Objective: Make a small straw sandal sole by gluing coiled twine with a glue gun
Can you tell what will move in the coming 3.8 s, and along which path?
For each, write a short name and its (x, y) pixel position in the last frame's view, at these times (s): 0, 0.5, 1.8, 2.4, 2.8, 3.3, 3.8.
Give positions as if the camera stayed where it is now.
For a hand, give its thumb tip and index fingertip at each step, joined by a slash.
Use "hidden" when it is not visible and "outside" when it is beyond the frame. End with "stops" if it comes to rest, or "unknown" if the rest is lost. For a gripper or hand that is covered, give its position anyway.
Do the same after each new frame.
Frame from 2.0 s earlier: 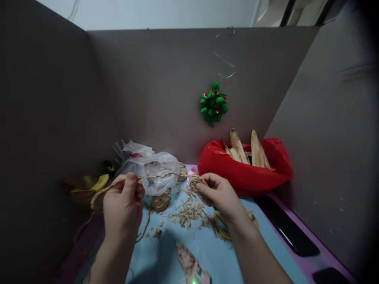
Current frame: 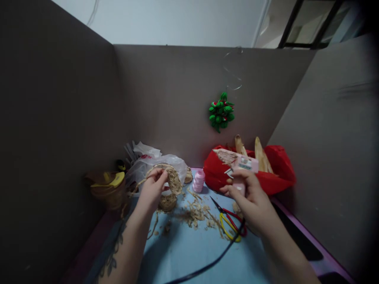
coiled straw sole with braided twine tail: (172, 180) (178, 181) (182, 186) stops
pink glue gun: (238, 165) (227, 177) (211, 189) stops
left hand: (170, 171)/(167, 174) (178, 180)/(180, 177) (181, 182)/(181, 183) (181, 182)/(182, 185) (182, 182)/(184, 186) (182, 183)/(179, 176) (180, 184)/(177, 176)
right hand: (229, 188)/(232, 180) (216, 194)/(219, 195) (203, 199)/(197, 188) (203, 200)/(196, 188) (203, 201)/(197, 188) stops

